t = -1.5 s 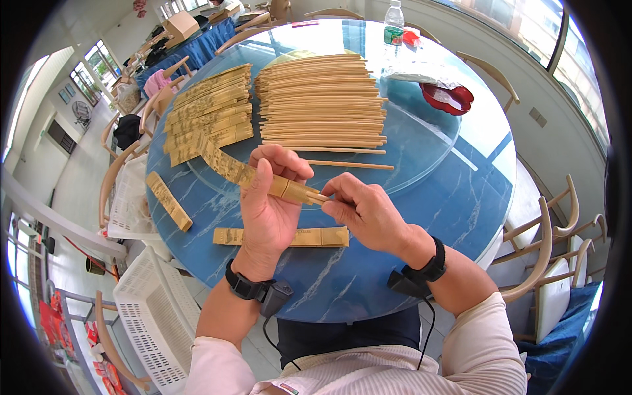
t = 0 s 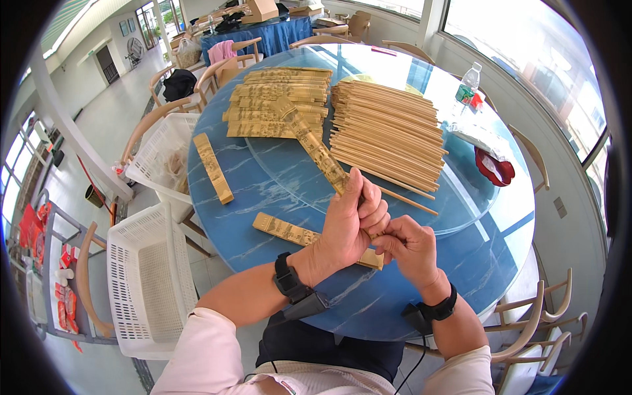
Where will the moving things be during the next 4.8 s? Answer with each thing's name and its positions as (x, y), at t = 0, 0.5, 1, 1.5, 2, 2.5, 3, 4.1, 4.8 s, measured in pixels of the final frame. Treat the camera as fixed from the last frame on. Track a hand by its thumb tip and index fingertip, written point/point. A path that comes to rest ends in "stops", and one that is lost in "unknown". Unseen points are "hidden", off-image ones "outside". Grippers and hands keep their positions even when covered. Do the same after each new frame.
printed tan paper chopstick sleeve: (324, 160) (329, 162) (362, 147) (279, 71) hidden hidden hidden hidden hidden
pair of wooden chopsticks: (393, 189) (393, 189) (393, 189) (393, 189) (393, 189) (393, 189) (406, 196) (443, 228) (452, 228)
left hand: (350, 167)/(369, 196) (364, 174)/(384, 194) (390, 196)/(388, 199) (307, 75)/(310, 90) (303, 150)/(302, 150) (333, 172)/(337, 162) (334, 176)/(343, 159) (377, 195)/(378, 189) (376, 164)/(374, 153)
right hand: (375, 240)/(383, 235) (378, 227)/(378, 229) (387, 214)/(385, 228) (399, 204)/(396, 216) (410, 191)/(411, 198) (445, 178)/(444, 182) (453, 173)/(453, 177) (393, 203)/(399, 199) (399, 196)/(406, 203)

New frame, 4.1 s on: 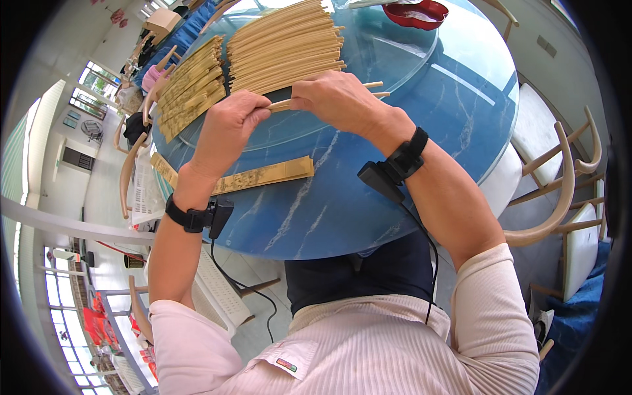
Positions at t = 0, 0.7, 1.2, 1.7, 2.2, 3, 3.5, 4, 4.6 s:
pair of wooden chopsticks: (318, 98) (292, 92) (301, 102) (311, 75) (321, 65) (311, 69) stops
stack of tan paper chopstick sleeves: (257, 178) (257, 178) (257, 178) (256, 179) (255, 176) (257, 186) (257, 184) (261, 194) (264, 193)
left hand: (266, 110)/(264, 104) (227, 89)/(226, 81) (216, 100)/(220, 94) (283, 188)/(278, 160) (267, 175)/(265, 160) (264, 191)/(258, 175) (267, 193)/(266, 174) (272, 205)/(275, 186) (271, 202)/(273, 180)
right hand: (293, 106)/(302, 99) (279, 98)/(299, 99) (274, 99)/(294, 100) (295, 56)/(298, 88) (301, 46)/(306, 79) stops

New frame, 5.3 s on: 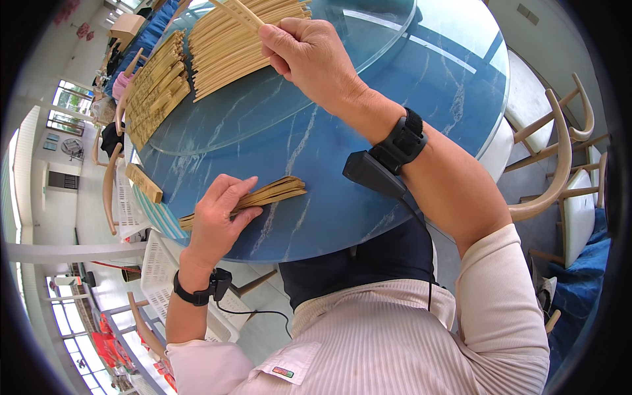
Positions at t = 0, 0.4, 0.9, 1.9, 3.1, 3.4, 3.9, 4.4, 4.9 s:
pair of wooden chopsticks: (276, 41) (275, 40) (262, 126) (301, 143) (293, 144) (300, 154) stops
stack of tan paper chopstick sleeves: (245, 201) (235, 194) (249, 189) (244, 189) (228, 172) (233, 184) (225, 190) (226, 189) (234, 185)
left hand: (260, 213)/(255, 181) (250, 203)/(239, 188) (264, 198)/(249, 179) (208, 225)/(195, 211) (188, 200)/(179, 188) (194, 209)/(179, 191) (140, 217)/(158, 189) (141, 212)/(159, 180) (146, 211)/(148, 184)
right hand: (263, 28)/(276, 63) (263, 29)/(277, 66) (251, 150)/(265, 136) (300, 159)/(299, 144) (293, 158)/(289, 141) (302, 167)/(289, 152) (295, 166)/(285, 160) (297, 172)/(288, 157) (292, 166)/(294, 157)

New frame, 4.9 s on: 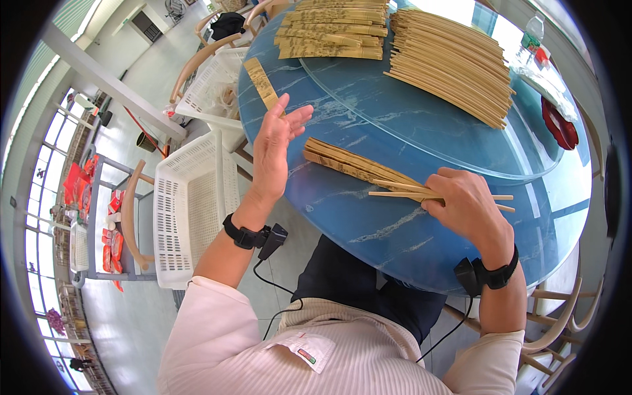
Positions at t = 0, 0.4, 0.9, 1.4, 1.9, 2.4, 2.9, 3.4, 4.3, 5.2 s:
pair of wooden chopsticks: (442, 197) (444, 195) (441, 187) (434, 180) (445, 183) (437, 181) stops
stack of tan paper chopstick sleeves: (371, 171) (374, 170) (379, 166) (380, 161) stops
left hand: (280, 120)/(287, 96) (324, 164)/(312, 107) (326, 157)/(314, 108) (327, 155)/(318, 111) (324, 148)/(317, 111) (316, 148)/(318, 113) stops
right hand: (432, 200)/(438, 195) (435, 202)/(444, 195) (436, 198)/(445, 189) (437, 193)/(449, 183) (441, 192)/(454, 185) stops

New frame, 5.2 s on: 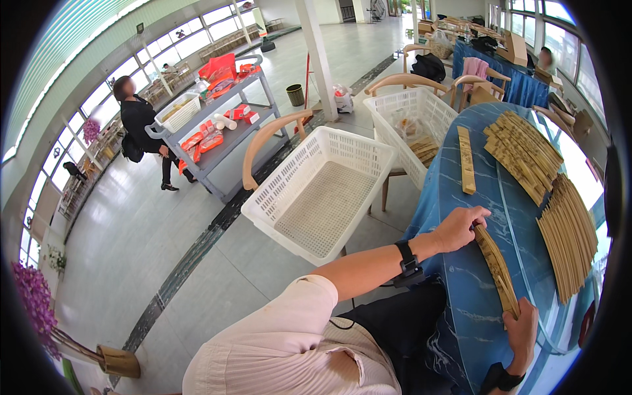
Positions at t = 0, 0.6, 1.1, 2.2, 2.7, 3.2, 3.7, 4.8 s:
pair of wooden chopsticks: (513, 307) (514, 308) (513, 309) (508, 306) (510, 307) (508, 313) (521, 319) (543, 301)
left hand: (472, 231)/(488, 213) (472, 230)/(488, 213) (472, 231)/(487, 214) (272, 29)/(263, 9) (460, 236)/(468, 221) (470, 236)/(490, 220) (486, 211)/(487, 205) (516, 294)/(532, 285)
right hand: (509, 316)/(520, 316) (508, 315)/(519, 316) (508, 317)/(518, 317) (503, 315)/(512, 315) (504, 312)/(511, 311) (499, 311)/(506, 311) (514, 300)/(521, 306) (534, 296)/(537, 301)

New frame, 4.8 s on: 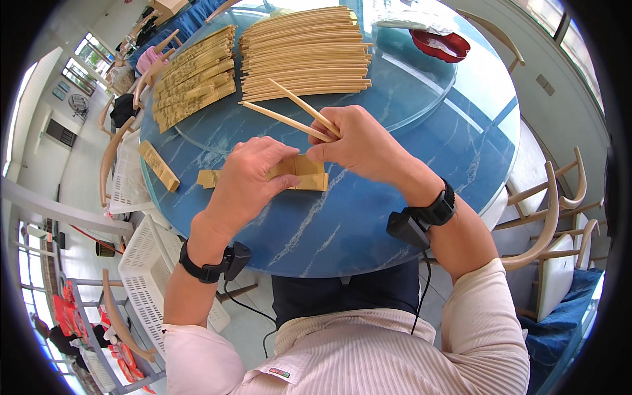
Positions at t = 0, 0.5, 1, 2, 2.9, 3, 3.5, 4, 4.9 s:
pair of wooden chopsticks: (331, 133) (346, 117) (360, 102) (354, 111) (321, 126) (319, 127) (340, 147) (338, 161) (299, 134)
printed tan paper chopstick sleeve: (281, 165) (273, 131) (227, 89) (216, 84) (235, 75) (233, 73) (267, 57) (265, 83) (210, 102)
left hand: (294, 178)/(293, 150) (292, 140)/(306, 144) (247, 86)/(257, 83) (230, 91)/(232, 73) (243, 89)/(248, 88) (242, 87)/(249, 87) (311, 119)/(310, 118) (280, 84)/(309, 102) (217, 84)/(240, 97)
right hand: (310, 151)/(324, 144) (314, 123)/(326, 116) (339, 100)/(350, 97) (339, 106)/(338, 108) (313, 141)/(321, 149) (313, 143)/(322, 158) (315, 144)/(315, 152) (315, 170)/(324, 161) (319, 141)/(312, 152)

